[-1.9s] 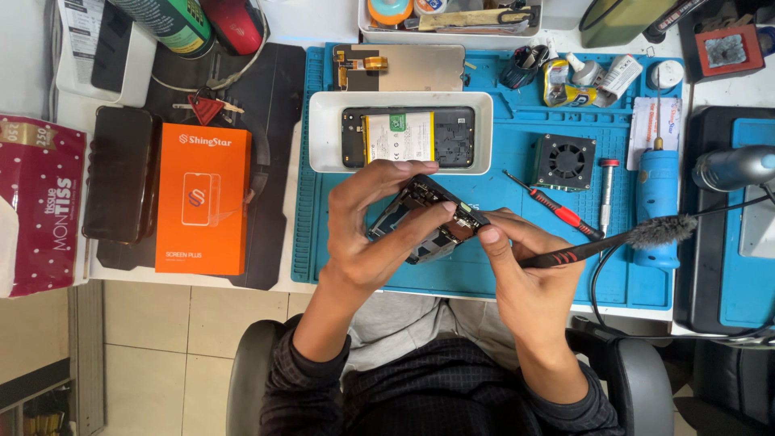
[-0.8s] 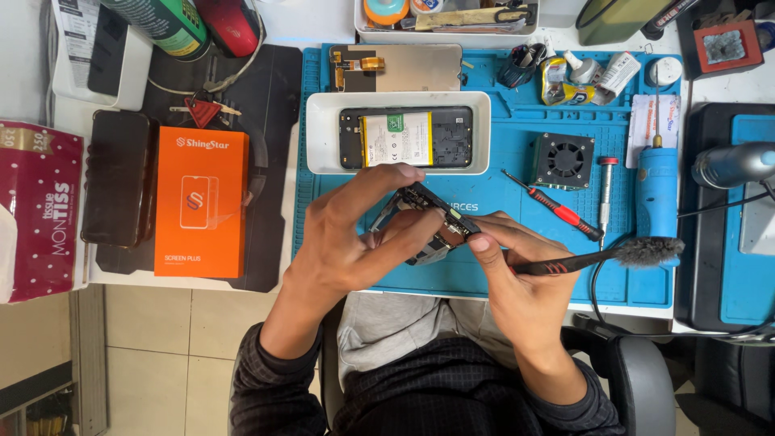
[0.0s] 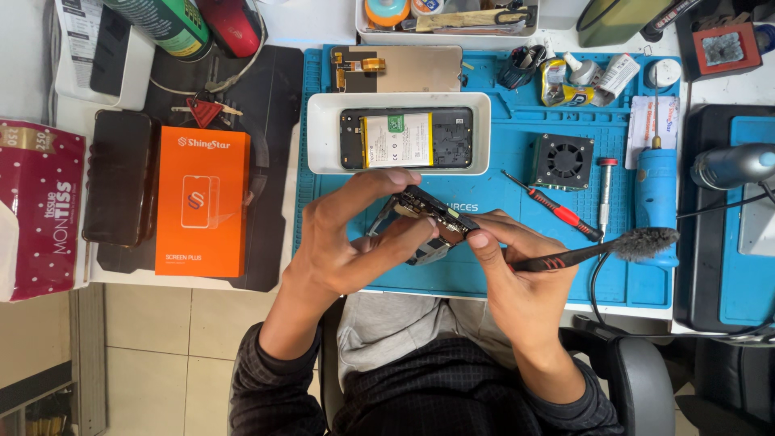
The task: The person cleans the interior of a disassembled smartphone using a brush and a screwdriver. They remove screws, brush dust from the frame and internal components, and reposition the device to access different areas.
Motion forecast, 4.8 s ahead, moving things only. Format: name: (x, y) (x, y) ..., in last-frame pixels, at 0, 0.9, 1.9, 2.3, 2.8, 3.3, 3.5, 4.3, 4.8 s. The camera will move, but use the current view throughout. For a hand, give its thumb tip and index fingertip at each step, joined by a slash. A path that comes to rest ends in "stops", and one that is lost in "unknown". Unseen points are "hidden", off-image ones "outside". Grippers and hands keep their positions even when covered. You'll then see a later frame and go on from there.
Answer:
black smartphone frame: (421, 226) (415, 224) (417, 225) (386, 230) (352, 224) (341, 226) (342, 221) (366, 214) (458, 207)
black and red brush: (587, 253) (554, 305) (542, 314) (498, 302) (462, 277) (441, 284) (443, 276) (464, 274) (544, 308)
left hand: (424, 221)/(431, 220) (432, 231)/(411, 217) (426, 225)/(410, 213) (384, 235)/(373, 229) (351, 224)/(352, 217) (344, 215)/(351, 209) (344, 212)/(356, 201) (369, 200)/(377, 199) (461, 202)/(456, 190)
right hand: (472, 233)/(468, 219) (445, 251)/(451, 234) (447, 246)/(457, 238) (404, 242)/(421, 232) (368, 244)/(382, 228) (346, 246)/(362, 230) (352, 243)/(368, 223) (391, 241)/(395, 221) (477, 224)/(494, 216)

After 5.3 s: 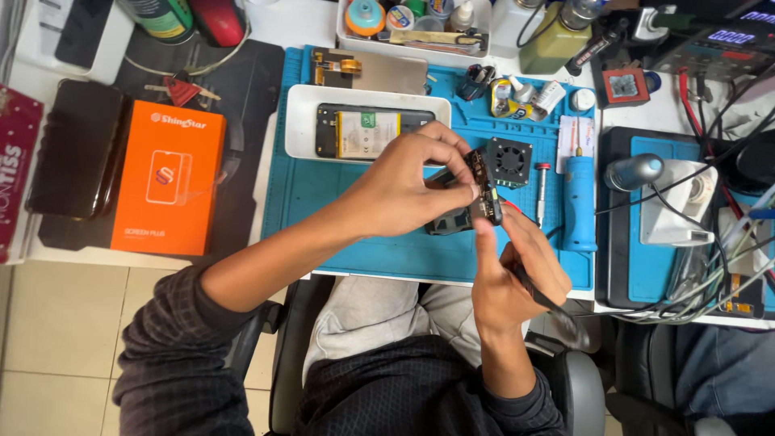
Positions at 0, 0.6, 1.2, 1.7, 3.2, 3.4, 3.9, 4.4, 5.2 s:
black smartphone frame: (467, 200) (479, 199) (476, 198) (465, 197) (477, 219) (478, 218) (473, 218) (475, 215) (448, 211)
black and red brush: (535, 292) (534, 281) (520, 278) (516, 276) (610, 248) (609, 241) (598, 236) (603, 232) (640, 247)
left hand: (474, 199)/(467, 192) (480, 211)/(471, 203) (478, 211)/(472, 203) (464, 205)/(458, 199) (379, 143)/(373, 138) (375, 140)/(375, 134) (378, 137)/(377, 134) (456, 196)/(449, 126) (443, 197)/(480, 134)
right hand: (479, 218)/(502, 209) (479, 209)/(493, 203) (473, 202)/(493, 194) (461, 201)/(483, 191) (507, 204)/(521, 197) (505, 204)/(518, 197) (496, 204)/(510, 196) (497, 201)/(510, 191) (512, 224)/(544, 174)

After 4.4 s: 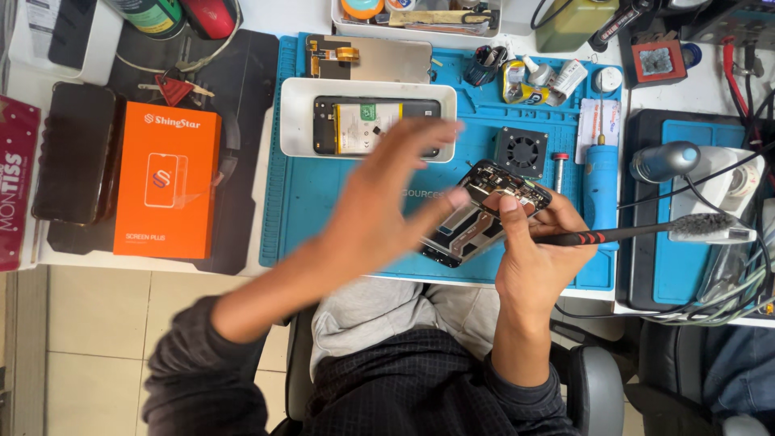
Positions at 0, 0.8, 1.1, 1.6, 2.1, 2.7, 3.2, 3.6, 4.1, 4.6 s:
black smartphone frame: (482, 213) (453, 220) (441, 220) (435, 223) (445, 241) (429, 212) (415, 208) (426, 213) (438, 228) (439, 234)
black and red brush: (624, 233) (668, 256) (567, 198) (554, 206) (543, 220) (648, 55) (613, 8) (541, 180) (518, 190) (534, 199)
left hand: (462, 199)/(453, 121) (447, 208)/(488, 130) (414, 173)/(495, 154) (405, 182)/(484, 187) (414, 210)/(491, 210) (393, 167)/(475, 163) (378, 167)/(461, 159) (383, 176)/(467, 175) (398, 187)/(481, 201) (404, 194)/(483, 214)
right hand: (506, 198)/(521, 187) (523, 228)/(559, 172) (567, 215)/(591, 171) (570, 220)/(558, 189) (565, 234)/(558, 209) (653, 77)/(650, 49) (601, 13)/outside (556, 184)/(557, 173) (535, 200)/(536, 182) (541, 201)/(545, 179)

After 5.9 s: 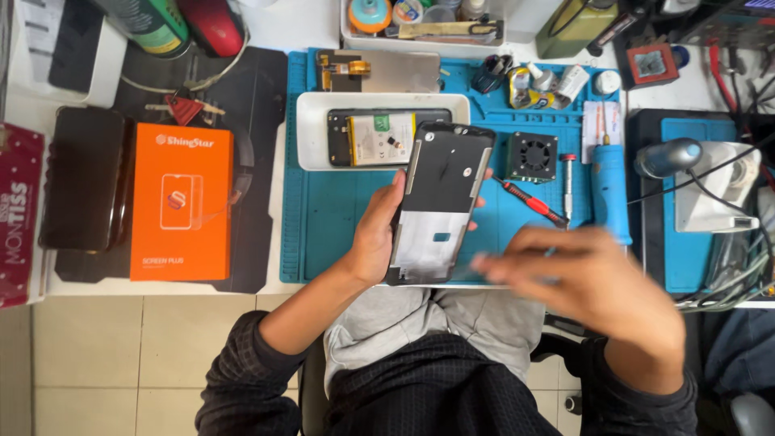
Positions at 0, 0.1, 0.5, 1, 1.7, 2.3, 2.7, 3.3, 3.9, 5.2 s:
black smartphone frame: (440, 205) (443, 206) (449, 214) (455, 214) (453, 218) (455, 217) (454, 211) (427, 189) (429, 188) (471, 235)
black and red brush: (496, 264) (552, 172) (518, 195) (552, 170) (548, 207) (546, 205) (544, 224) (509, 258) (482, 230) (546, 175)
left hand: (396, 173)/(463, 165) (399, 176)/(468, 170) (408, 180)/(476, 179) (414, 180)/(480, 178) (412, 175)/(484, 174) (416, 177)/(485, 177) (411, 169)/(481, 165) (377, 154)/(450, 136) (376, 160)/(448, 140) (431, 191)/(502, 194)
right hand: (504, 269)/(491, 255) (530, 202)/(529, 194) (521, 232)/(516, 216) (560, 204)/(559, 190) (560, 237)/(551, 222) (571, 222)/(562, 208) (556, 249)/(544, 235) (532, 261)/(518, 245) (497, 262)/(486, 243) (554, 188)/(558, 162)

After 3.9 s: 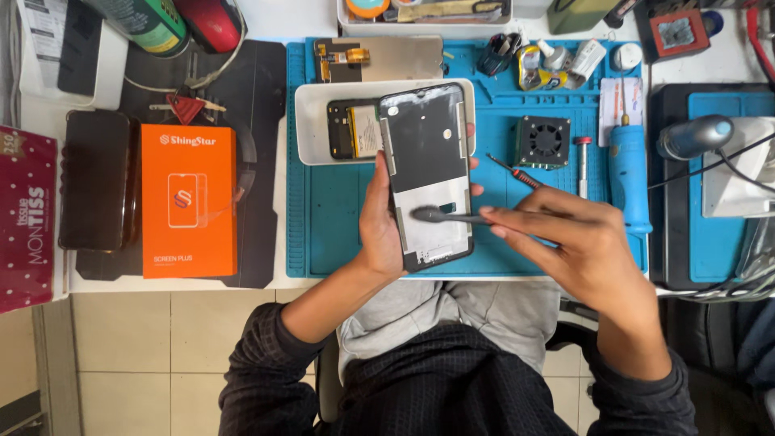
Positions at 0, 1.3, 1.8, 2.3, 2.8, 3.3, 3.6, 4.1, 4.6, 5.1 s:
black smartphone frame: (429, 178) (474, 225) (467, 212) (456, 187) (459, 175) (491, 180) (492, 171) (476, 162) (431, 148) (418, 151)
black and red brush: (484, 219) (548, 159) (505, 207) (482, 239) (490, 191) (495, 214) (492, 237) (479, 229) (493, 251) (499, 265)
left hand: (373, 152)/(447, 127) (430, 181)/(506, 181) (426, 176)/(489, 181) (409, 153)/(482, 137) (401, 147)/(481, 125) (437, 166)/(479, 108) (438, 176)/(449, 89) (414, 159)/(472, 99) (353, 160)/(421, 97) (343, 166)/(401, 92)
right hand: (501, 251)/(489, 232) (558, 173)/(560, 146) (520, 232)/(508, 204) (504, 247)/(485, 216) (518, 222)/(504, 181) (518, 250)/(508, 205) (519, 278)/(502, 227) (519, 264)/(496, 220) (523, 289)/(508, 254) (525, 279)/(524, 253)

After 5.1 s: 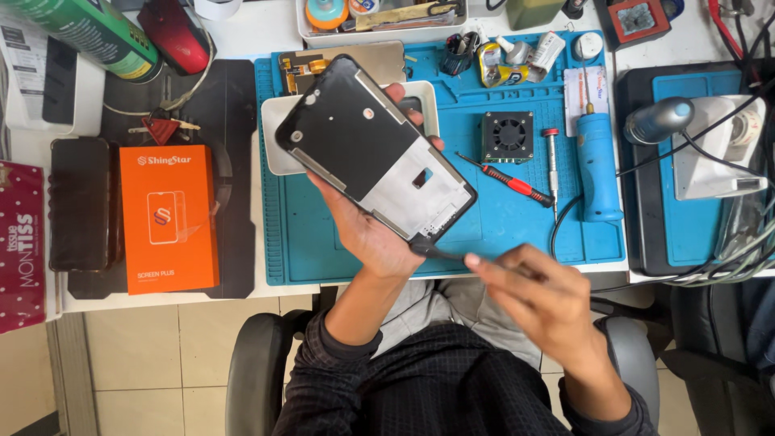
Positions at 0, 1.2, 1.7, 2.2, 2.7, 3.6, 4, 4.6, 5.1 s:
black smartphone frame: (375, 155) (414, 164) (439, 184) (451, 205) (452, 207) (453, 218) (470, 235) (470, 232) (455, 230)
black and red brush: (472, 260) (526, 221) (537, 213) (580, 163) (597, 144) (576, 161) (558, 179) (546, 182) (622, 150)
left hand: (304, 174)/(355, 101) (348, 142)/(423, 95) (381, 144)/(460, 120) (399, 160)/(478, 155) (404, 164)/(483, 165) (408, 173)/(498, 175) (430, 183)/(511, 189) (430, 182)/(504, 191) (419, 180)/(493, 187)
right hand: (500, 273)/(493, 247) (539, 233)/(536, 213) (565, 217)/(564, 196) (580, 190)/(581, 165) (592, 177)/(595, 151) (582, 184)/(580, 160) (574, 192)/(571, 164) (571, 202)/(561, 172) (627, 176)/(629, 147)

